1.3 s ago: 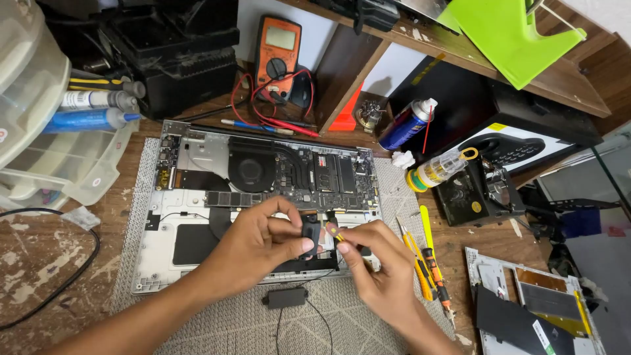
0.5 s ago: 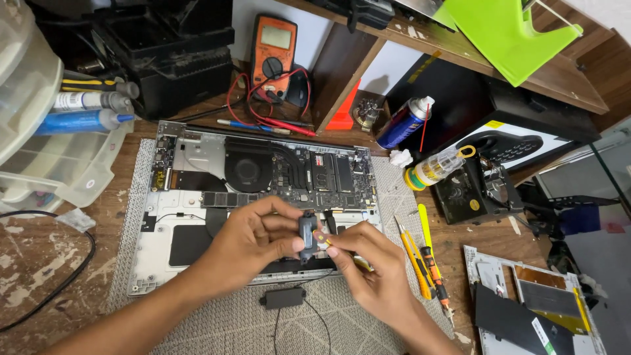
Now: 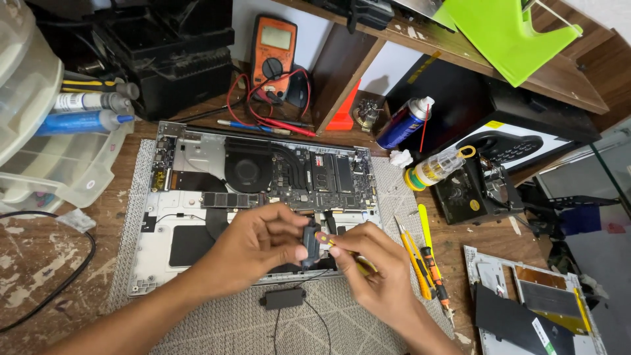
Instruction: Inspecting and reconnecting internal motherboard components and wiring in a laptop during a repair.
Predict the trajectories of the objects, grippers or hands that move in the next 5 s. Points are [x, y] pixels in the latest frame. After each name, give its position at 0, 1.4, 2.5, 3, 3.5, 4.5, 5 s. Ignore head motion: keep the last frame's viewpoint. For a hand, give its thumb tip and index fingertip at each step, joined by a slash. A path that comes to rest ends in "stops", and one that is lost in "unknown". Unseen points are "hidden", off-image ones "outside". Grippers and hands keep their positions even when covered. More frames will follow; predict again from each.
black laptop speaker module: [311, 243] [312, 253] [310, 263] [311, 261] [315, 251] [314, 245] [317, 258]
yellow toothbrush: [350, 254] [361, 254] [338, 257] [366, 258] [364, 257] [345, 260] [350, 256]
left hand: [305, 258]/[307, 233] [318, 273]/[314, 247] [314, 276]/[324, 255] [314, 277]/[322, 251] [319, 271]/[320, 248] [315, 267]/[324, 224] [316, 296]/[329, 226]
right hand: [334, 251]/[330, 245] [345, 249]/[347, 245] [337, 262]/[337, 260] [356, 256]/[355, 259] [353, 257]/[351, 254] [342, 263]/[341, 254] [334, 255]/[335, 246]

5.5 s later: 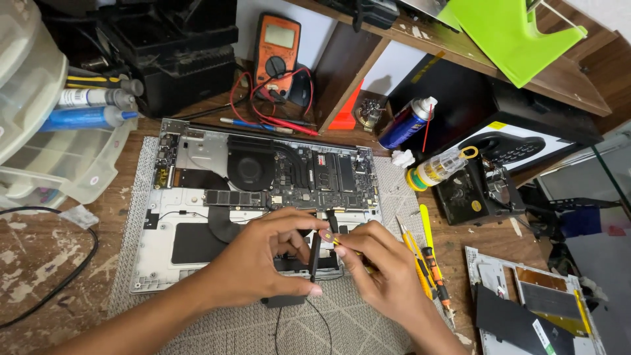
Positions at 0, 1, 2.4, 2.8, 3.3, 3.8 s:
black laptop speaker module: [314, 255] [317, 273] [316, 273] [318, 278] [319, 272] [319, 272]
yellow toothbrush: [349, 251] [333, 263] [329, 298] [346, 279] [356, 252] [345, 245]
left hand: [319, 295]/[331, 229] [317, 310]/[332, 242] [319, 314]/[329, 251] [319, 313]/[331, 247] [319, 311]/[333, 216] [319, 310]/[331, 214]
right hand: [339, 251]/[338, 241] [336, 268]/[333, 265] [327, 307]/[330, 304] [333, 281]/[326, 279] [344, 253]/[341, 243] [346, 250]/[338, 245]

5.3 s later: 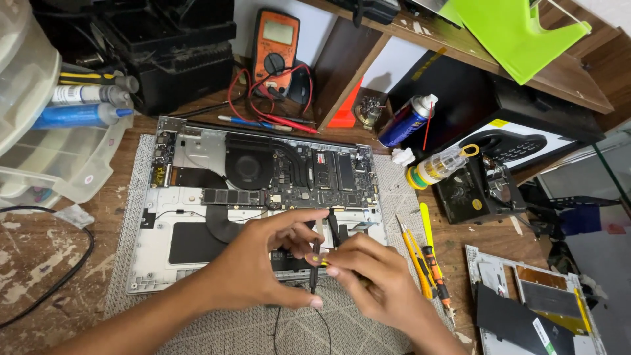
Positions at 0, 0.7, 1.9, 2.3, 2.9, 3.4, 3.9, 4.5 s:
yellow toothbrush: [328, 264] [328, 257] [350, 260] [347, 242] [334, 260] [341, 255] [347, 257] [349, 280]
right hand: [332, 271]/[325, 264] [328, 263]/[323, 255] [330, 257]/[330, 252] [343, 246]/[343, 247] [332, 265]/[331, 266] [338, 261]/[334, 260] [337, 262]/[334, 255] [332, 277]/[333, 275]

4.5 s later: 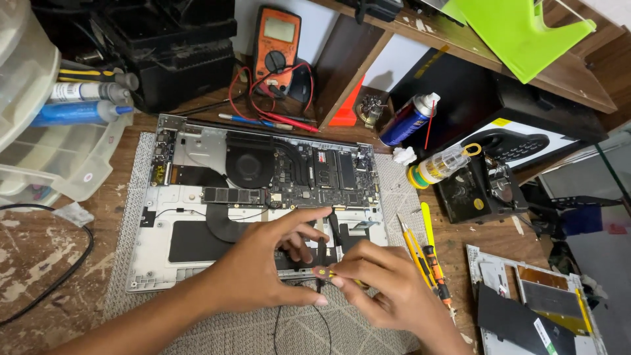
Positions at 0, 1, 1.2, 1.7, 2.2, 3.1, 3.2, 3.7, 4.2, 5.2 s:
black laptop speaker module: [320, 260] [318, 246] [319, 247] [319, 249] [316, 243] [318, 240] [322, 248] [316, 241] [313, 235] [317, 245]
yellow toothbrush: [350, 280] [340, 274] [338, 275] [337, 275] [345, 273] [337, 266] [333, 270] [339, 271] [345, 265] [328, 269]
left hand: [323, 306]/[330, 206] [317, 284]/[315, 188] [320, 284]/[318, 192] [320, 289]/[318, 192] [316, 279]/[311, 188] [315, 278]/[317, 190] [317, 289]/[323, 198] [315, 278]/[316, 192] [309, 264]/[316, 192] [313, 280]/[322, 224]
right hand: [333, 277]/[335, 275] [334, 278]/[326, 267] [333, 279]/[333, 274] [332, 280]/[331, 274] [334, 274]/[331, 267] [332, 273]/[331, 265] [327, 275]/[327, 268] [332, 276]/[330, 268] [346, 268]/[340, 267] [330, 273]/[328, 267]

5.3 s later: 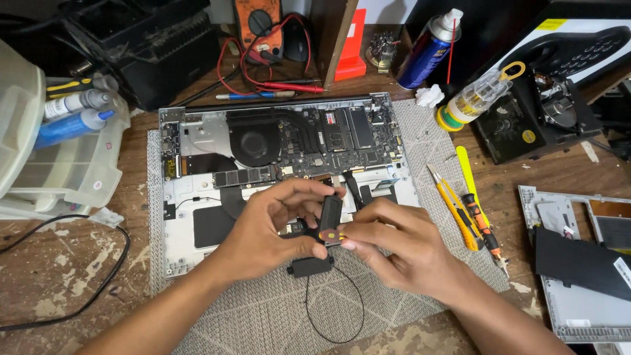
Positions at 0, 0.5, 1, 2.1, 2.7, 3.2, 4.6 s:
black laptop speaker module: [329, 218] [338, 224] [337, 228] [327, 229] [331, 235] [328, 224] [328, 213]
yellow toothbrush: [345, 238] [351, 234] [358, 238] [373, 222] [373, 205] [362, 209] [363, 241]
left hand: [325, 254]/[332, 195] [335, 268]/[340, 204] [337, 273]/[343, 207] [317, 266]/[328, 205] [320, 269]/[333, 209] [323, 263]/[336, 194] [333, 251]/[328, 197]
right hand: [346, 241]/[340, 233] [350, 238]/[347, 233] [347, 239]/[349, 239] [360, 221]/[361, 224] [366, 207]/[368, 206] [359, 211]/[363, 219] [343, 241]/[345, 235]

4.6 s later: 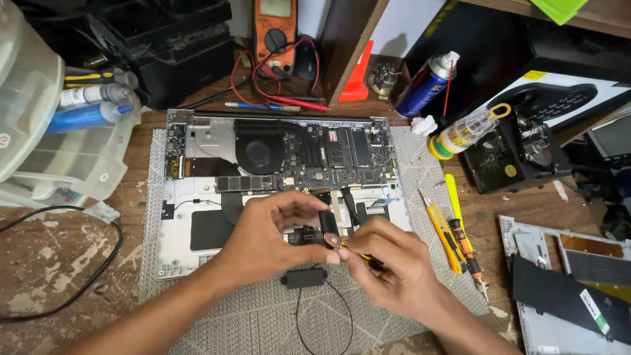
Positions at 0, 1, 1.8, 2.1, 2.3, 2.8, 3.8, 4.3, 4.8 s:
black laptop speaker module: [328, 226] [335, 241] [330, 250] [331, 254] [330, 249] [329, 243] [336, 249] [328, 233] [326, 234]
yellow toothbrush: [361, 255] [368, 254] [367, 267] [367, 234] [375, 227] [342, 260] [381, 263] [374, 232] [371, 247]
left hand: [332, 262]/[328, 210] [337, 277]/[338, 219] [337, 289]/[348, 226] [334, 293]/[345, 202] [337, 290]/[344, 207] [341, 287]/[344, 228] [338, 260]/[350, 243] [330, 238]/[330, 237] [331, 242]/[328, 239]
right hand: [341, 254]/[344, 248] [352, 254]/[349, 246] [350, 266]/[345, 267] [352, 234]/[353, 231] [361, 221]/[361, 223] [350, 263]/[339, 261] [365, 235]/[358, 243] [369, 235]/[368, 228] [355, 243]/[352, 236]

